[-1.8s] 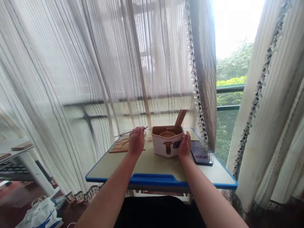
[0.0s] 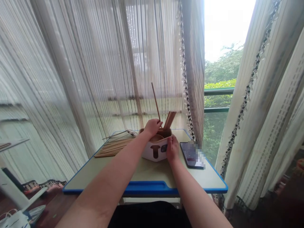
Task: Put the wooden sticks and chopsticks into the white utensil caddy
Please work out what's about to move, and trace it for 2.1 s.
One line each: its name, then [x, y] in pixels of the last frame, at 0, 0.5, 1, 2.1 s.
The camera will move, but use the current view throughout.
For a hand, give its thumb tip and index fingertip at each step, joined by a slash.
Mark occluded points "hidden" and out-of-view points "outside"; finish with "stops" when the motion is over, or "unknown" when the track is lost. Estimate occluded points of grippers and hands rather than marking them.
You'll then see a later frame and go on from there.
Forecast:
wooden chopstick: [156, 105] [166, 110] [166, 118] [165, 120]

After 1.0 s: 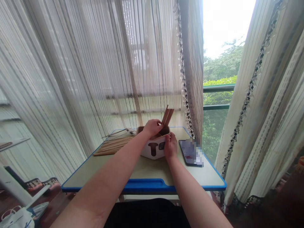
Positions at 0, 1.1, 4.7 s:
left hand: [163, 125]/[162, 125] [163, 123]/[162, 120] [130, 150]/[135, 149]
right hand: [168, 136]/[168, 133] [168, 136]/[167, 134] [171, 138]/[167, 139]

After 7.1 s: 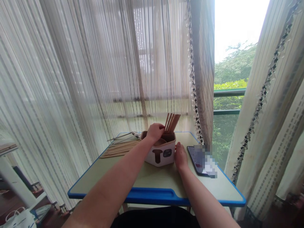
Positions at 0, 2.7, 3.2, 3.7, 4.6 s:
wooden chopstick: hidden [124, 151] [141, 118] [152, 116] [162, 123]
left hand: [165, 129]/[166, 128] [130, 152]/[135, 148] [141, 127]/[143, 127] [158, 125]/[157, 124] [162, 129]/[162, 129]

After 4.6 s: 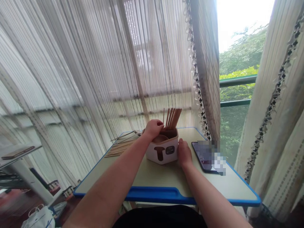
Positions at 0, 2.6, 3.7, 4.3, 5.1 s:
thin wooden stick: hidden [116, 159] [118, 153] [123, 106] [156, 116]
left hand: [163, 126]/[163, 125] [129, 149]/[133, 147] [127, 145]/[131, 138] [124, 105]/[122, 103] [157, 118]/[157, 116]

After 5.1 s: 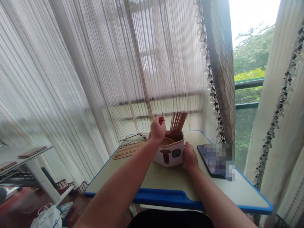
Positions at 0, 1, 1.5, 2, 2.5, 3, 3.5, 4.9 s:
thin wooden sticks: hidden hidden hidden [129, 157] [128, 159] [129, 159] [128, 158] [165, 121]
left hand: [163, 120]/[163, 118] [144, 152]/[143, 152] [143, 152]/[144, 153] [143, 152]/[144, 153] [139, 151]/[139, 151] [138, 151]/[139, 152] [137, 150]/[140, 148] [166, 118]/[165, 118]

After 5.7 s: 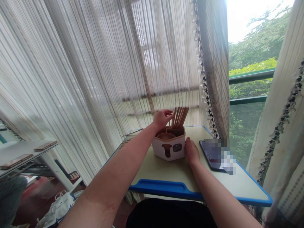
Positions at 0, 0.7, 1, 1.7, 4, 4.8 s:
thin wooden sticks: [173, 118] [171, 121] [168, 121] [145, 111] [147, 127] [149, 129]
left hand: [174, 116]/[173, 113] [175, 119]/[172, 117] [171, 115]/[170, 115] [133, 91]/[137, 92] [149, 122]/[153, 119] [149, 126]/[152, 123]

